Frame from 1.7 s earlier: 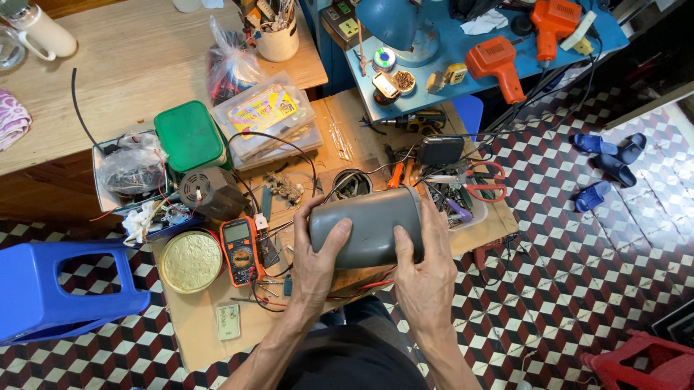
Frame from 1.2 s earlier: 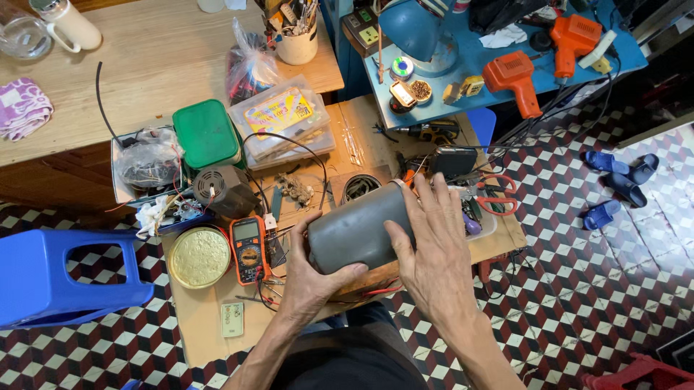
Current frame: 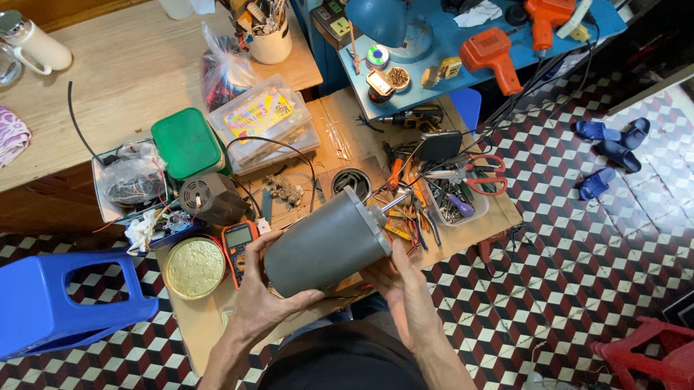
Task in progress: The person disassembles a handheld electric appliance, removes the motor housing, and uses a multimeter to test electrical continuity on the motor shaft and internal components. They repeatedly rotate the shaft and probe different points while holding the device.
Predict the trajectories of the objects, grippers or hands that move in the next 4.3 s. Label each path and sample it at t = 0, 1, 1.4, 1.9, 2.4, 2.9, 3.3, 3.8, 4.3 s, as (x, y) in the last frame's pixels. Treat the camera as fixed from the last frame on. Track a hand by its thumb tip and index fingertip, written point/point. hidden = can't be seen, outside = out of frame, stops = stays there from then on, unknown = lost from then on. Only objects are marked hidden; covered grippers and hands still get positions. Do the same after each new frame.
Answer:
grey fan motor unit: (323, 245) (324, 218) (329, 215) (316, 207) (315, 198) (319, 198) (320, 195) (306, 192) (308, 182)
blue-handled pliers: (426, 225) (414, 225) (408, 226) (410, 227) (424, 203) (402, 203) (431, 202) (422, 204) (422, 204)
left hand: (322, 295)/(282, 231) (342, 250)/(297, 179) (343, 244)/(303, 176) (343, 222)/(290, 171) (347, 219)/(296, 155) (348, 221)/(294, 154) (347, 219)/(299, 155) (339, 214)/(288, 148) (344, 198)/(287, 141)
right hand: (403, 247)/(379, 240) (414, 244)/(427, 231) (404, 250)/(420, 226) (405, 255)/(420, 238) (429, 224)/(409, 218) (398, 224)/(399, 230) (426, 221)/(436, 213) (386, 221)/(386, 208) (311, 325)/(300, 316)

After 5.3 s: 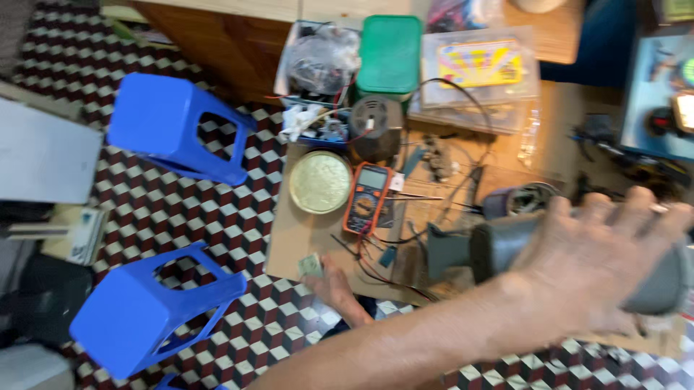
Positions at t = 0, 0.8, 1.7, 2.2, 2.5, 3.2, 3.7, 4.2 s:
grey fan motor unit: (564, 258) (537, 241) (504, 232) (502, 240) (506, 247) (478, 213) (497, 221) (489, 197)
small pale green remote control: (310, 265) (553, 300) (509, 280) (506, 278) (507, 283) (543, 275) (620, 171) (588, 193)
left hand: (621, 323)/(657, 214) (624, 277)/(630, 194) (526, 214)/(529, 176) (531, 220)/(530, 188) (538, 228)/(537, 202) (585, 210)/(568, 173) (593, 190)/(588, 126) (453, 250)/(411, 197)
right hand: (308, 271)/(309, 260) (560, 293)/(540, 286) (508, 273)/(496, 269) (507, 273)/(494, 269) (507, 277)/(495, 273) (543, 278)/(525, 259) (612, 182)/(629, 141) (587, 203)/(601, 163)

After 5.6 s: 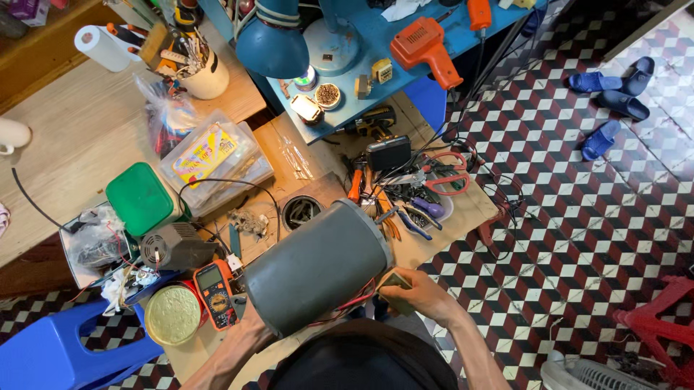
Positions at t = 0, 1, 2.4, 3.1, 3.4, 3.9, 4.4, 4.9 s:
grey fan motor unit: (319, 266) (284, 228) (306, 250) (303, 249) (302, 248) (302, 249) (303, 249) hidden
small pale green remote control: (396, 291) (369, 275) (369, 284) stops
left hand: (305, 294)/(301, 268) (318, 271)/(305, 250) (319, 285)/(314, 263) stops
right hand: (384, 288)/(384, 293) (359, 285)/(363, 286) (359, 290)/(364, 290) (362, 273)/(366, 284) (360, 276)/(362, 284) stops

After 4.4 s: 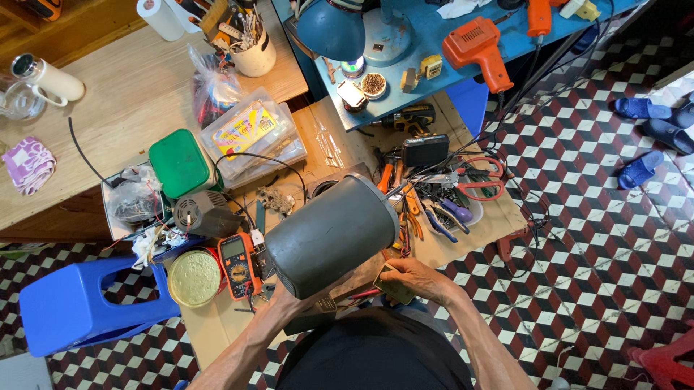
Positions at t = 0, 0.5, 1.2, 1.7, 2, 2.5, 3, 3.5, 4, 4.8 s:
right hand: (382, 273)/(379, 279) (381, 272)/(379, 278) (382, 271)/(380, 276) (384, 271)/(379, 274) (383, 271)/(380, 275) (382, 272)/(382, 279) (382, 272)/(382, 278) (383, 272)/(382, 277) (382, 270)/(380, 275) (403, 253)/(387, 260)

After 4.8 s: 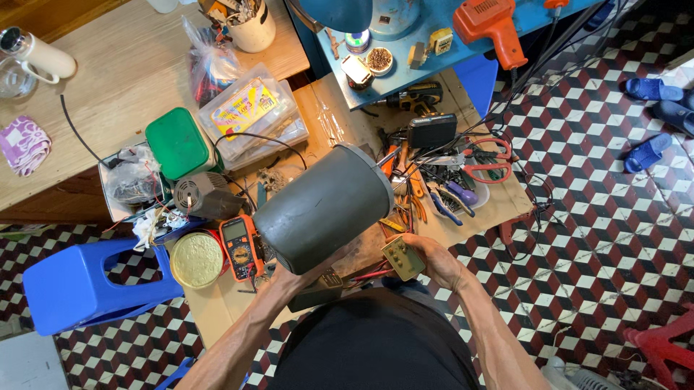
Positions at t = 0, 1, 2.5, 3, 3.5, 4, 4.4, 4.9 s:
grey fan motor unit: (324, 209) (323, 211) (327, 214) (319, 219) (334, 247) (333, 249) (327, 247) (295, 198)
small pale green remote control: (403, 258) (400, 254) (398, 265) (373, 236) hidden hidden hidden (363, 231)
left hand: (348, 248)/(338, 218) (347, 250)/(338, 218) (350, 253)/(338, 224) (340, 251)/(333, 222) (353, 269)/(351, 238) (351, 273)/(351, 242) (346, 267)/(348, 237) (331, 218)/(306, 160)
right hand: (406, 236)/(390, 243) (396, 258)/(388, 229) (384, 265)/(386, 267) (366, 237)/(368, 222) (414, 183)/(398, 192) (403, 193)/(400, 198) (399, 193)/(396, 198) (353, 195)/(348, 195)

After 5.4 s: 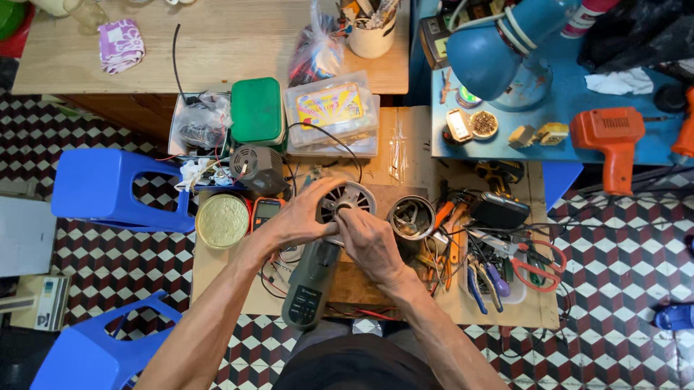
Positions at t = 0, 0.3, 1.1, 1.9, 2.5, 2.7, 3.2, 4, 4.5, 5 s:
grey fan motor unit: (338, 217) (332, 218) (332, 228) (350, 221) (349, 222) (324, 238) (348, 240) (344, 211) stops
blue-handled pliers: (481, 281) (481, 281) (481, 281) (481, 281) (481, 281) (481, 281) (481, 281) (472, 279) (467, 255) (492, 221)
left hand: (338, 224)/(338, 180) (294, 188)/(312, 190) (285, 214)/(300, 185) (308, 216)/(305, 183) (306, 221)/(304, 189) (293, 237)/(285, 195) (357, 292)/(353, 180) (362, 253)/(341, 164) (362, 256)/(354, 159) (371, 261)/(363, 162)
right hand: (340, 222)/(344, 218) (324, 230)/(324, 220) (435, 235)/(428, 230) (449, 212)/(441, 218) (445, 211)/(437, 225) (425, 218)/(418, 232) (410, 216)/(394, 221) (468, 297)/(489, 285) (454, 271)/(454, 263) (448, 240)/(465, 209)

